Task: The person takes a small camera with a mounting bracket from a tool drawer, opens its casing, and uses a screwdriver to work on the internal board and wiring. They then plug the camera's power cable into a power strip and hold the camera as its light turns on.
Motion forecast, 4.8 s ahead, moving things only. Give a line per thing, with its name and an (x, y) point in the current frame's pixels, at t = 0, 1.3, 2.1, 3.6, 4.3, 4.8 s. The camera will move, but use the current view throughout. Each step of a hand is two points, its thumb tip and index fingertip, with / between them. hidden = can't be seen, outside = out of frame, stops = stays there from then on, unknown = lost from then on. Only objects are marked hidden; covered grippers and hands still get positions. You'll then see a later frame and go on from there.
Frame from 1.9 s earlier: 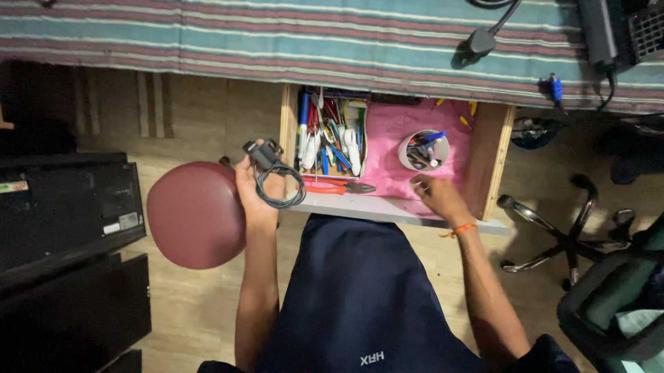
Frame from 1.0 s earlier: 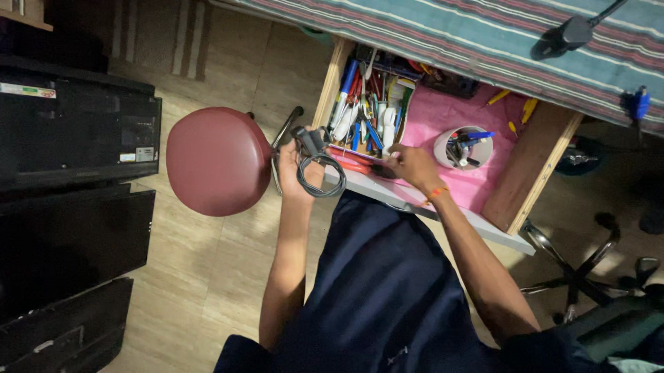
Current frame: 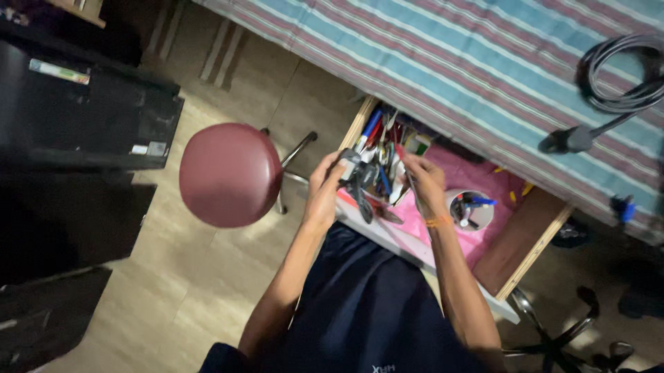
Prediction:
black webcam with clip and cable: (352, 168) (454, 79) (455, 76) (455, 85) (452, 82) (450, 77)
red-handled screwdriver: (404, 159) (536, 94) (533, 65) (483, 115) (491, 137) (509, 91)
left hand: (344, 164)/(349, 154) (444, 94)/(452, 60) (448, 92)/(453, 53) (449, 97)/(449, 71) (445, 93)/(445, 70) (448, 84)/(444, 59)
right hand: (406, 158)/(402, 156) (524, 99)/(568, 87) (516, 57)/(536, 54) (500, 137)/(489, 124) (505, 129)/(495, 117) (511, 94)/(520, 78)

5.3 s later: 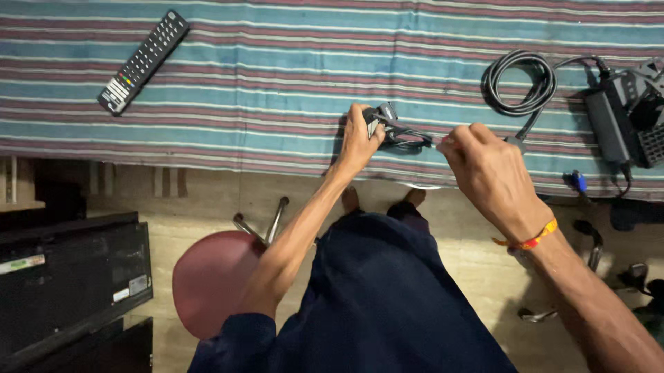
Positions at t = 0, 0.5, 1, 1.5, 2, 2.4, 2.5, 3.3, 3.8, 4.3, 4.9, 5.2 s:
black webcam with clip and cable: (379, 119) (380, 117) (379, 114) (375, 115) (374, 114) (373, 114) (373, 113) (374, 110) (374, 110) (374, 109) (373, 109) (368, 108)
red-handled screwdriver: (432, 143) (433, 135) (432, 129) (433, 125) (425, 126) (432, 121) (424, 122) (427, 118) (422, 120) (435, 117) (471, 110) (388, 89)
right hand: (444, 150)/(456, 148) (439, 137)/(448, 133) (445, 134)/(450, 106) (437, 128)/(443, 124) (431, 138)/(432, 117) (432, 124)/(438, 107) (433, 122)/(445, 117) (430, 119)/(438, 96) (429, 122)/(433, 101) (431, 123)/(438, 101) (479, 108)/(493, 103) (388, 98)/(393, 87)

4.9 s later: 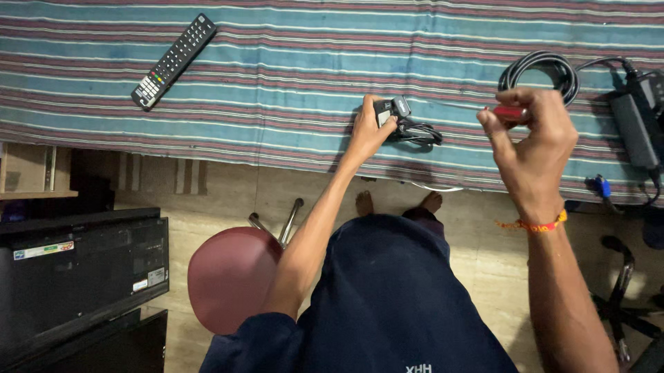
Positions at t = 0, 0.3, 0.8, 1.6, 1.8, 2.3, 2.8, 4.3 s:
red-handled screwdriver: (488, 110) (405, 91) (397, 100) (398, 96) (401, 91) (464, 69) (503, 136) (397, 130)
left hand: (394, 118)/(381, 103) (392, 117)/(379, 100) (391, 121)/(380, 100) (395, 122)/(389, 100) (395, 120)/(386, 100) (389, 112)/(384, 100) (356, 85)/(382, 94) (359, 87)/(380, 96)
right hand: (496, 107)/(510, 103) (404, 99)/(410, 89) (388, 107)/(391, 98) (383, 103)/(402, 103) (389, 100)/(402, 97) (461, 73)/(468, 70) (496, 119)/(523, 117) (423, 157)/(405, 136)

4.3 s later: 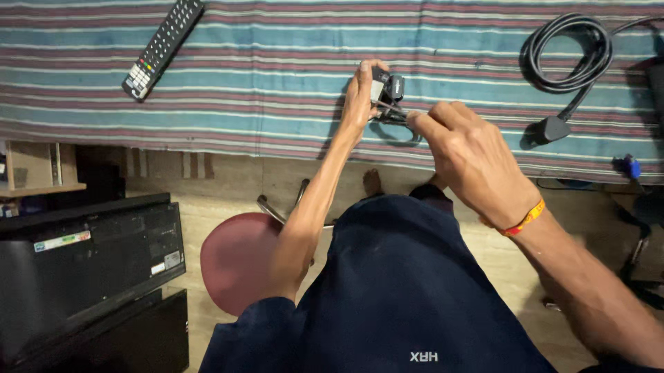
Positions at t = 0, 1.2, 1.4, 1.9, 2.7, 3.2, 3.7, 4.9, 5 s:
black webcam with clip and cable: (385, 90) (386, 99) (389, 96) (381, 90) (379, 87) (374, 86) stops
red-handled screwdriver: (405, 114) (400, 138) (427, 162) (409, 131) (422, 137) (424, 120) (420, 124) (424, 115) (430, 114)
left hand: (363, 63)/(386, 72) (373, 82)/(374, 81) (375, 82)/(377, 81) (363, 75)/(367, 76) (360, 76)/(366, 73) (345, 75)/(362, 71) stops
right hand: (434, 143)/(414, 121) (421, 171)/(408, 145) (434, 151)/(422, 137) (426, 154)/(420, 133) (438, 153)/(434, 142) (440, 122)/(450, 117) (428, 130)/(444, 127) (429, 125)/(433, 103) (437, 116)/(444, 101)

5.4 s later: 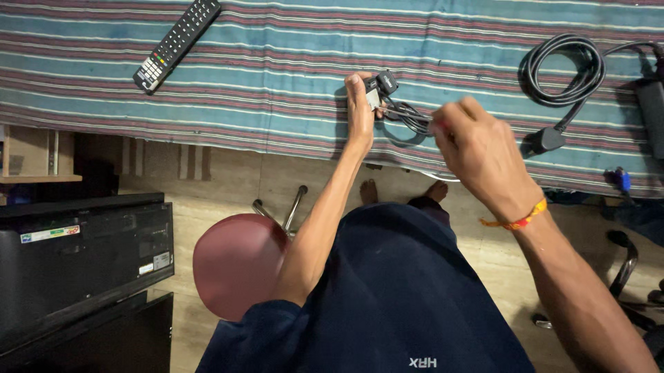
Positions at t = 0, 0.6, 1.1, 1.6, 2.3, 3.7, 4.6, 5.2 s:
black webcam with clip and cable: (380, 90) (381, 91) (381, 90) (379, 91) (382, 100) (385, 109) (422, 112) (416, 120)
red-handled screwdriver: (428, 122) (421, 120) (423, 118) (487, 109) (507, 64) stops
left hand: (352, 77)/(369, 77) (352, 78)/(371, 78) (354, 77)/(371, 77) (351, 79)/(369, 78) (354, 89)/(369, 89) (361, 91)/(383, 96) (394, 93)/(416, 95) (380, 104)/(408, 100)
right hand: (436, 128)/(434, 121) (428, 127)/(430, 111) (432, 127)/(432, 106) (488, 118)/(492, 120) (402, 117)/(404, 105) (440, 84)/(441, 78) (426, 122)/(444, 94) (425, 143)/(437, 138)

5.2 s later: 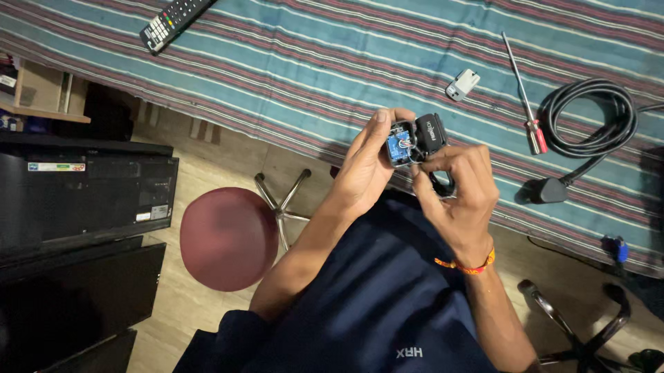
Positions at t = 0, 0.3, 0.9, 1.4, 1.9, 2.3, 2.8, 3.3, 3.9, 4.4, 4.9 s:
black webcam with clip and cable: (413, 140) (411, 137) (403, 130) (412, 134) (408, 133) (405, 131) (413, 130) (412, 130) (417, 135) stops
left hand: (379, 115)/(410, 117) (381, 119)/(402, 115) (369, 120)/(387, 117) (380, 121)/(406, 113) (377, 124)/(397, 108) (401, 150)/(399, 105) (410, 151)/(409, 109) (411, 155)/(409, 110) (417, 160)/(414, 119) (415, 155)/(417, 123) (415, 160)/(409, 119)
right hand: (418, 166)/(430, 165) (416, 161)/(431, 152) (393, 185)/(403, 174) (417, 176)/(424, 166) (405, 187)/(411, 172) (409, 184)/(411, 174) (428, 155)/(438, 144) (425, 152)/(434, 139) (427, 149)/(438, 148) (430, 152)/(438, 147) (432, 152)/(436, 147)

